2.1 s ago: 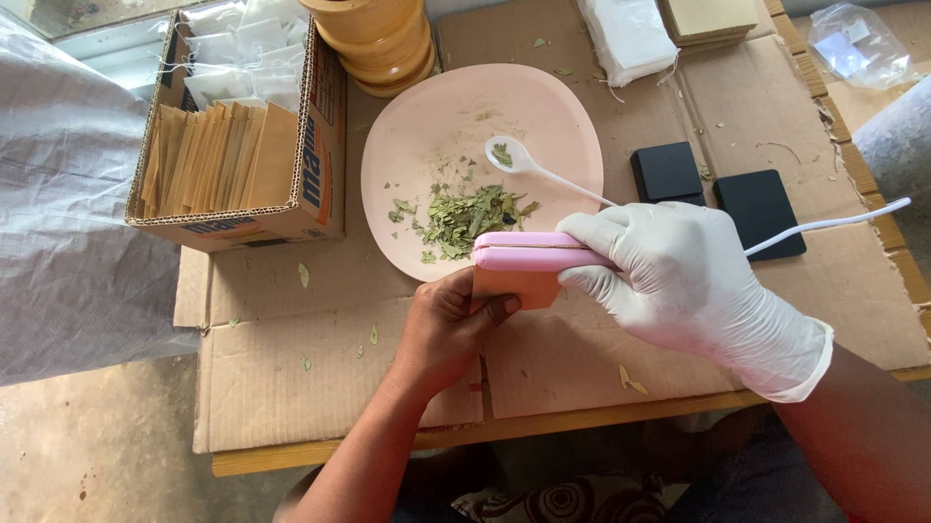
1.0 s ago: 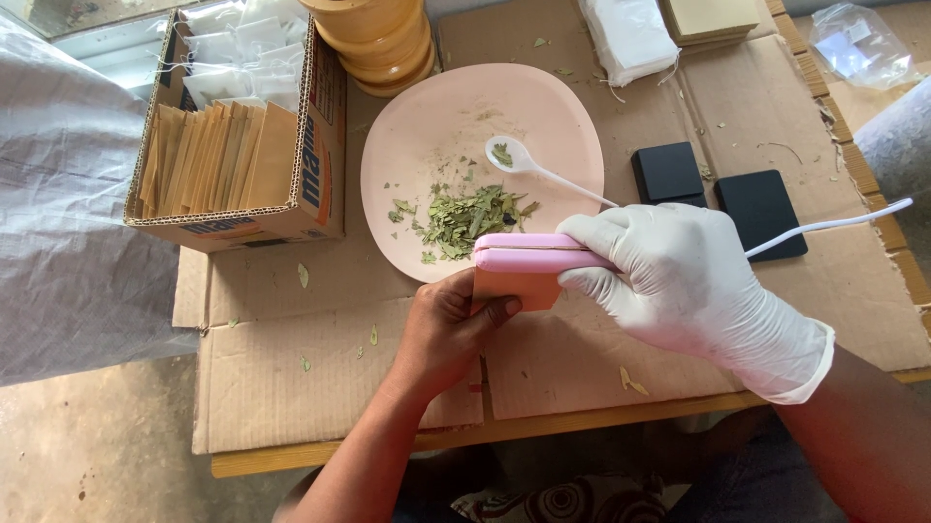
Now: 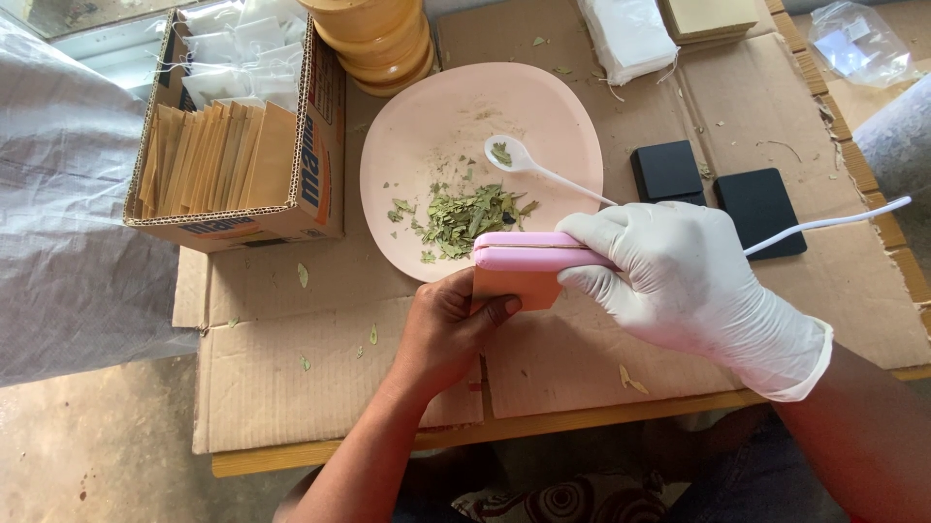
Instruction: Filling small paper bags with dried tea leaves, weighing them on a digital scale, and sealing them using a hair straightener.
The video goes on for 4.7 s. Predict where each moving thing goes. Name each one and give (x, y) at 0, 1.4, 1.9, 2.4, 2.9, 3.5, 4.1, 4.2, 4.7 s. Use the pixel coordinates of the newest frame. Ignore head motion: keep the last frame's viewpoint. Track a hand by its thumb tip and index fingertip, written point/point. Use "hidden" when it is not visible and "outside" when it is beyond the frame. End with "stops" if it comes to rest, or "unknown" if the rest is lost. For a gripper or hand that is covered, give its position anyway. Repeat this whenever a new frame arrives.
pink hair straightener: (582, 254) (726, 128) (752, 121) stops
brown paper envelope: (518, 285) (505, 253) (499, 263) (507, 287) (490, 287) (309, 161) (233, 138) (240, 138) (275, 150)
left hand: (513, 302)/(517, 291) (507, 289)/(510, 264) (494, 264)/(483, 257) (456, 278)/(447, 238) (441, 281)/(435, 245) (238, 191)/(223, 152) (201, 165)/(170, 137) (206, 169)/(190, 132) (249, 190)/(248, 186)
right hand: (564, 270)/(568, 243) (672, 118)/(669, 87) (532, 269)/(519, 262) (538, 280)/(509, 261) (535, 278)/(512, 255) (468, 176)/(465, 134) (474, 209)/(463, 171) (478, 210)/(464, 174) (474, 211)/(462, 180)

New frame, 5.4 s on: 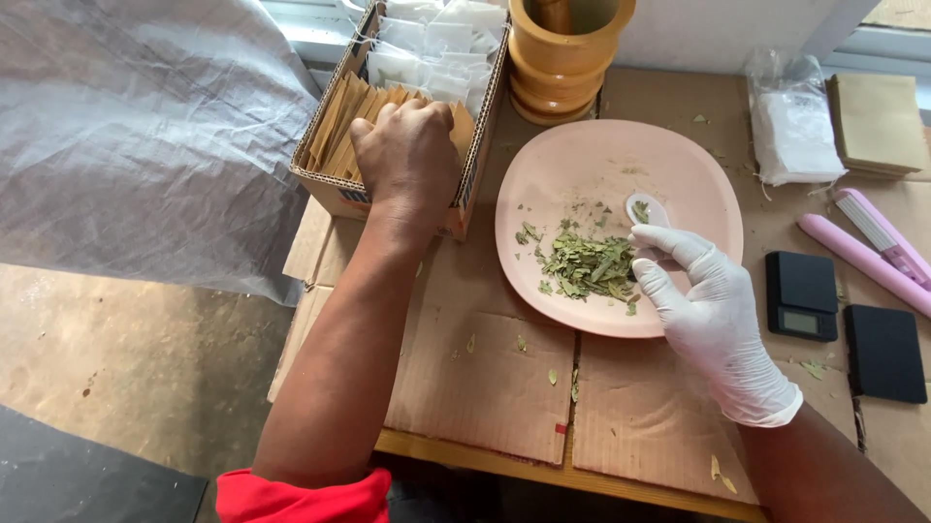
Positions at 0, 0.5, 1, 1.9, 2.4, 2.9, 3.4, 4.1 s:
brown paper envelope: (458, 135) (457, 140) (456, 142) (448, 155) stops
white tea bag: hidden hidden hidden hidden hidden (398, 51) (507, 132) (655, 309)
left hand: (427, 138)/(445, 141) (436, 153)/(441, 133) (456, 128)/(442, 124) (392, 58)/(425, 56) (397, 86)/(414, 81) (366, 19)/(389, 27) (478, 100)/(475, 100) (661, 306)/(654, 287)
right hand: (636, 266)/(635, 234) (638, 264)/(635, 235) (641, 261)/(638, 232) (642, 265)/(637, 235) (647, 264)/(643, 231) (649, 258)/(647, 227) (663, 264)/(659, 229) (675, 316)/(686, 266)

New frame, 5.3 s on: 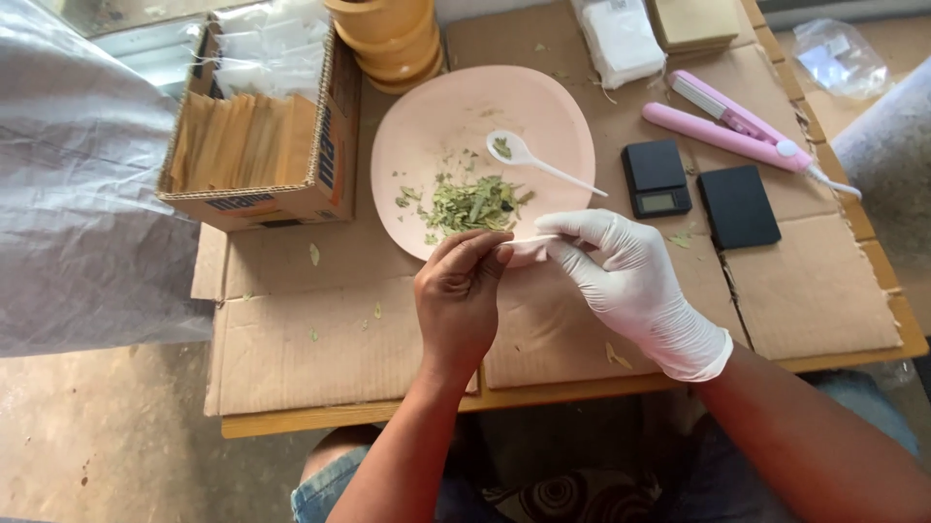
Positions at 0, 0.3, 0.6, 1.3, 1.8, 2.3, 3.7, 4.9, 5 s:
white tea bag: (528, 248) (528, 259) (532, 265) (512, 219) (513, 223) (528, 225) (517, 216) stops
left hand: (505, 244)/(508, 237) (502, 256)/(501, 249) (509, 258)/(512, 250) (488, 217)/(490, 216) (493, 222)/(490, 236) (502, 225)/(503, 220) stops
right hand: (546, 238)/(535, 229) (542, 251)/(535, 247) (546, 247)/(535, 249) (510, 206)/(499, 215) (533, 207)/(519, 212) (574, 209)/(552, 203) (711, 202)/(679, 198) (747, 151)/(732, 134) (751, 151)/(737, 135)

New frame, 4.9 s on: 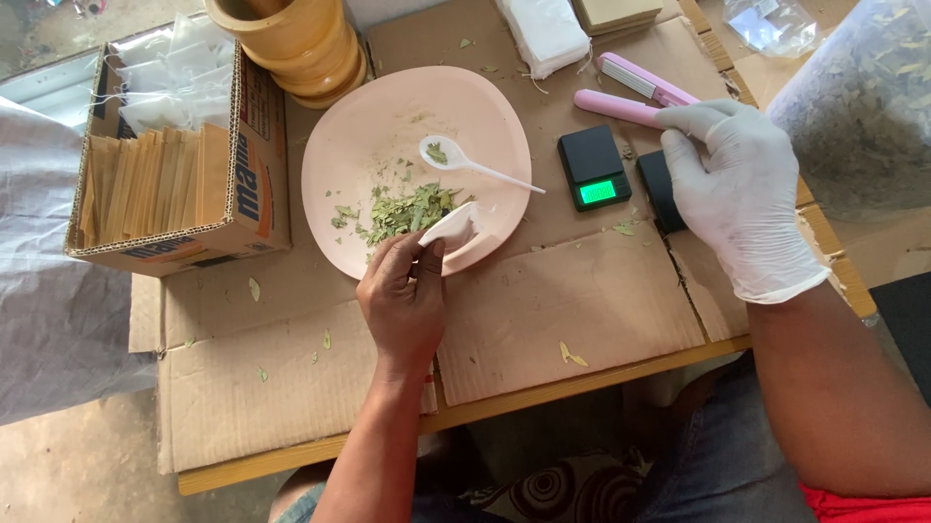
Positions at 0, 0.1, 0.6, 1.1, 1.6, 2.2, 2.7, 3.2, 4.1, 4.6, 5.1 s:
black digital pocket scale: (594, 167) (594, 167) (588, 169) (592, 179) (592, 186) (596, 182) (596, 182) (596, 182) (596, 182) (594, 186) (605, 179)
black scale cover: (660, 193) (660, 193) (660, 193) (660, 193) (660, 193) (660, 193) (660, 193) (667, 180) (695, 175) (727, 169) (727, 169)
right hand: (672, 132)/(656, 116) (677, 132)/(662, 116) (597, 190)/(573, 120) (616, 218)/(561, 136) (605, 225)/(561, 142) (647, 127)/(622, 57) (662, 121)/(648, 66) (638, 198)/(647, 163) (607, 210)/(604, 160) (603, 227)/(562, 140) (601, 218)/(564, 141)

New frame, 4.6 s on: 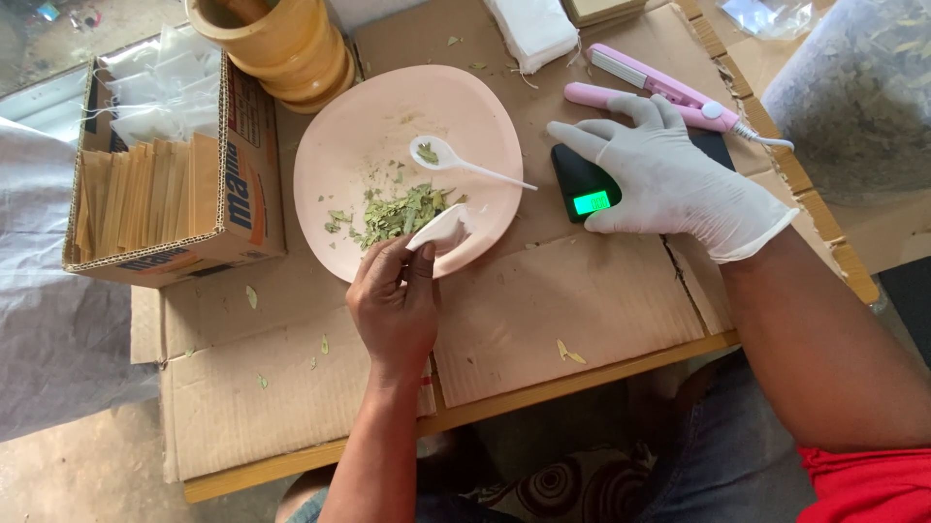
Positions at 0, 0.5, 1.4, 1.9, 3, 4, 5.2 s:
pink hair straightener: (658, 89) (658, 89) (658, 89) (658, 89) (658, 89) (658, 89) (676, 84)
white tea bag: (441, 230) (438, 230) (422, 229) (443, 230) (597, 136) (594, 149) (594, 150)
white plastic spoon: (467, 166) (467, 166) (452, 204) stops
left hand: (426, 249)/(424, 243) (423, 248)/(422, 241) (405, 243)/(406, 241) (429, 247)/(428, 246) (453, 258)/(451, 242) (451, 259)/(450, 246) (447, 261)/(444, 249)
right hand: (597, 223)/(551, 136) (594, 213)/(553, 137) (516, 279)/(500, 260) (511, 232)/(498, 192) (633, 125)/(616, 130) (620, 128)/(610, 116) (678, 109)/(690, 95)

